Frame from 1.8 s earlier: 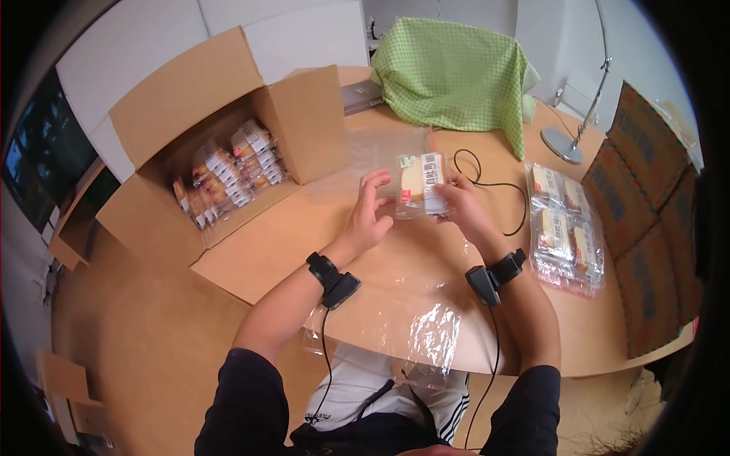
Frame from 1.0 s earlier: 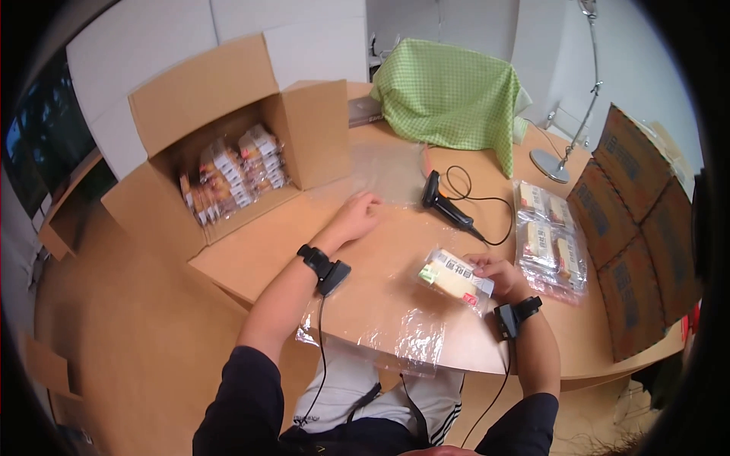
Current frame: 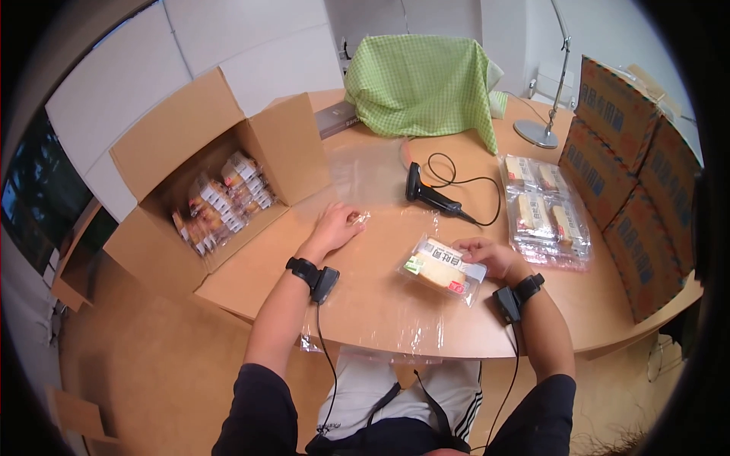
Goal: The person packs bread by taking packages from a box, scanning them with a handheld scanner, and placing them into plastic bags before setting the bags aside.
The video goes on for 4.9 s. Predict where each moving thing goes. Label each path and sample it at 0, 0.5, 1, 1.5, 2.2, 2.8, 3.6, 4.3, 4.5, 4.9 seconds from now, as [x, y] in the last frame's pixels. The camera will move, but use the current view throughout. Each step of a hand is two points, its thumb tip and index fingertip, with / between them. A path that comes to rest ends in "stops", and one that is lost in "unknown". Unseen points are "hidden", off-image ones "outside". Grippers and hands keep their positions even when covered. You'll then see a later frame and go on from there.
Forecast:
packaged toast slice: [443, 270] [448, 270] [446, 261] [446, 263] [423, 292] [345, 258] [297, 262] [282, 249] [304, 243] [314, 240]
clear zip plastic bag: [376, 287] [367, 229] [358, 266] [358, 257] [360, 248] [366, 244] [327, 251] [351, 250] [339, 268] [341, 288]
left hand: [362, 226]/[358, 216] [325, 174]/[322, 173] [353, 232]/[351, 211] [386, 306]/[391, 284] [389, 279]/[386, 277] [394, 279]/[393, 274] [368, 277]/[367, 267] [348, 264]/[338, 254] [320, 254]/[311, 236] [312, 264]/[319, 240]
right hand: [466, 259]/[449, 257] [470, 257]/[449, 253] [471, 251]/[449, 248] [473, 253]/[451, 250] [446, 281]/[427, 278] [389, 274]/[384, 247] [361, 291]/[354, 280] [359, 306]/[351, 290] [361, 355]/[351, 323] [392, 285]/[386, 279]

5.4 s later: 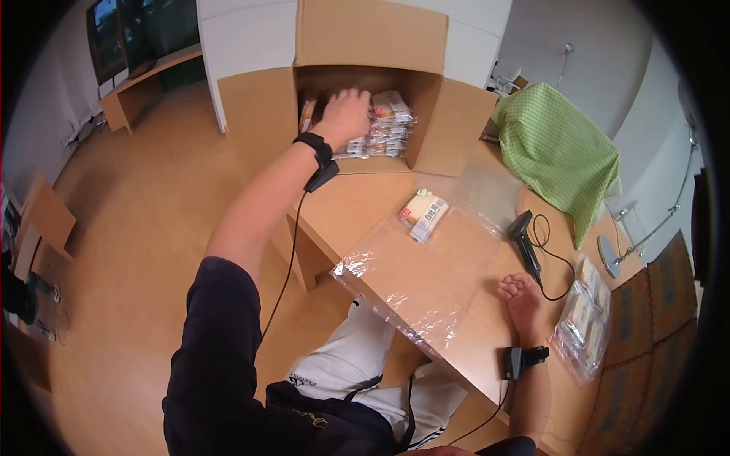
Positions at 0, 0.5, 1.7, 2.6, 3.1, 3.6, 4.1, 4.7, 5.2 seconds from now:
packaged toast slice: hidden [359, 108] [491, 214] [487, 211] stops
black handheld barcode scanner: [525, 242] [525, 242] [525, 242] [544, 227] [542, 238] [536, 238] [536, 233] [526, 236] [525, 235]
left hand: [364, 118]/[361, 100] [350, 119]/[354, 112] [484, 216]/[488, 211] stops
right hand: [529, 281]/[517, 279] [522, 283]/[514, 284] [511, 277]/[507, 275] [537, 232]/[538, 232] [538, 248]/[541, 249] [533, 250]/[534, 249] [532, 243]/[540, 237] [525, 252]/[535, 227] [524, 256]/[535, 229]

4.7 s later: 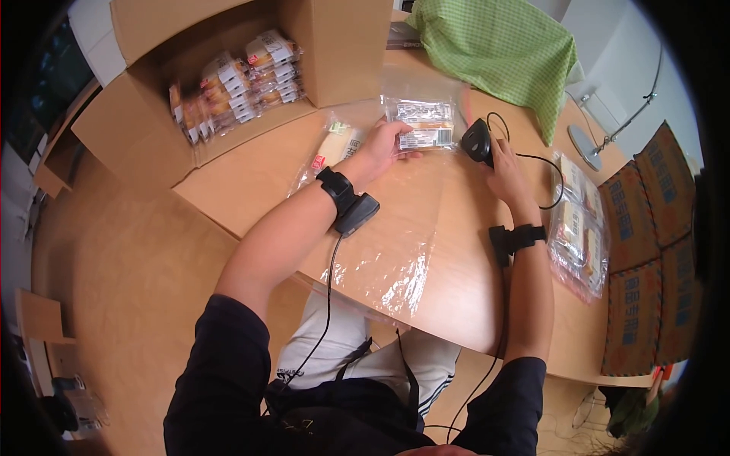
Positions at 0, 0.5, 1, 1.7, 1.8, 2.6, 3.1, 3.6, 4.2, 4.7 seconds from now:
clear zip plastic bag: [379, 230] [379, 230] [379, 230] [379, 230] [379, 230] [353, 232] [389, 226] [391, 222] stops
packaged toast slice: [423, 125] [424, 124] [426, 99] [465, 148] [465, 179] [413, 355] [397, 331] [417, 219] [414, 186] [410, 164]
black handheld barcode scanner: [481, 147] [479, 145] [482, 149] [498, 166] stops
left hand: [407, 125]/[417, 124] [408, 126]/[418, 124] [422, 102]/[422, 85] [457, 192]/[497, 190] [453, 228]/[494, 227] [339, 293]/[361, 273] [421, 283]/[432, 260] [440, 277]/[450, 249] [448, 278]/[466, 257] [452, 279]/[468, 247]
right hand: [486, 166]/[491, 132] [486, 170]/[491, 135] [490, 179]/[492, 142] [547, 193]/[499, 167] [507, 240]/[490, 189] [458, 372]/[438, 338] [446, 362]/[445, 316] [433, 318]/[458, 271] [401, 289]/[406, 255] [401, 259]/[411, 229]

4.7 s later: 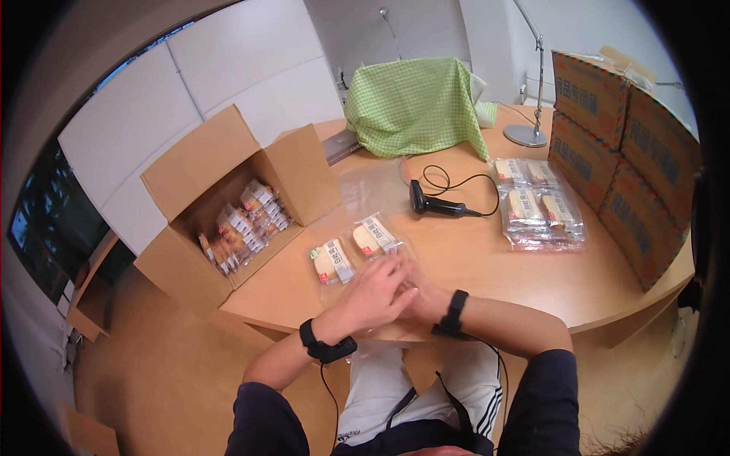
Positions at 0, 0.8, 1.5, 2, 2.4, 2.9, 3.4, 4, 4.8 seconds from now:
packaged toast slice: [332, 262] [329, 256] [325, 249] stops
clear zip plastic bag: [367, 277] [354, 283] [341, 280] [356, 277] stops
packaged toast slice: hidden hidden [207, 249] [215, 251] [222, 252] [221, 254] [265, 250] [427, 221] [393, 218]
left hand: [408, 288]/[409, 264] [331, 271]/[330, 245] [312, 263]/[310, 239] [227, 246]/[218, 232] [226, 240]/[214, 220] [220, 239]/[211, 238] [252, 246]/[255, 240] [396, 215]/[403, 214] [379, 211]/[389, 208]
right hand: [385, 298]/[383, 276] [404, 274]/[393, 250] [409, 283]/[397, 259] [412, 282]/[402, 264] [416, 280]/[405, 267] [415, 281]/[404, 268] [416, 278]/[405, 266] [435, 230]/[432, 232] [441, 231]/[431, 204]

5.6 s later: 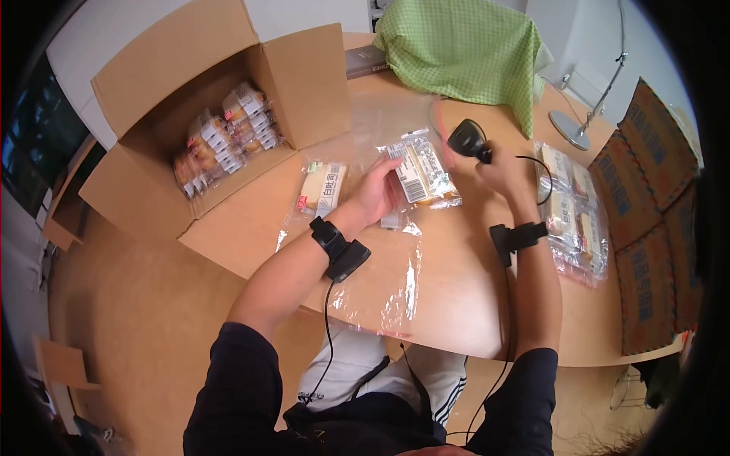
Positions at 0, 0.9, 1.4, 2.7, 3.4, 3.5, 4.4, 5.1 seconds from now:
black handheld barcode scanner: [477, 146] [469, 205] [472, 201] [457, 161] [467, 172] stops
packaged toast slice: [420, 172] [416, 174] [416, 173] [373, 175] [401, 205] [419, 225] [407, 381] [366, 339]
left hand: [400, 156]/[415, 151] [404, 162]/[416, 153] [405, 162]/[416, 153] [380, 157]/[395, 170] [429, 177]/[437, 191] [443, 190]/[447, 204] [304, 302]/[324, 282] [348, 282]/[339, 279]
right hand: [482, 163]/[484, 151] [491, 226]/[483, 209] [495, 224]/[481, 202] [459, 182]/[463, 151] [430, 210]/[434, 191] [446, 235]/[456, 212] [436, 364]/[439, 347] [397, 359]/[390, 336]

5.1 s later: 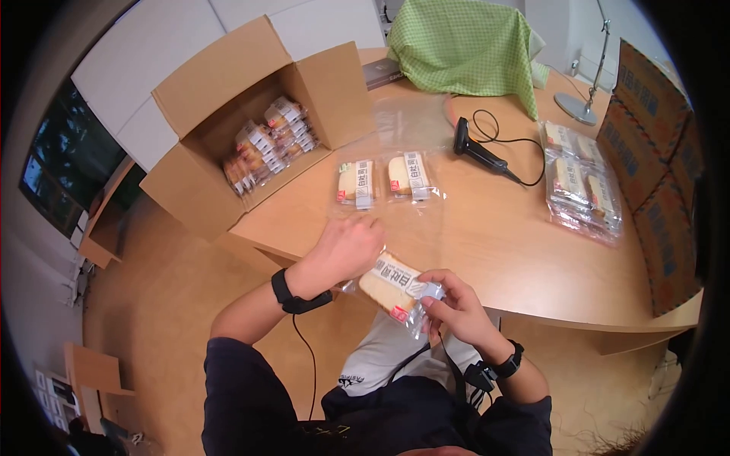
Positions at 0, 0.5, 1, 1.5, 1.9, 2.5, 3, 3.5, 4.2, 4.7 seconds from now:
packaged toast slice: [398, 288] [371, 235] [361, 227] [354, 237] stops
packaged toast slice: hidden hidden hidden hidden hidden hidden [245, 137] [241, 138] [252, 139] [329, 142]
left hand: [380, 238]/[372, 236] [382, 244]/[383, 225] [369, 255]/[381, 230] [339, 216]/[344, 198] [313, 187]/[316, 175] [331, 206]/[334, 195] [334, 213]/[337, 202] [261, 148]/[256, 131] [244, 143]/[243, 138] [298, 128]/[296, 132]
right hand: [425, 301]/[419, 281] [385, 283]/[382, 267] [387, 274]/[381, 265] [386, 365]/[355, 343] [477, 393]/outside outside [498, 402]/[312, 410] [466, 266]/[481, 286] [472, 277]/[484, 291] [469, 275]/[482, 280]

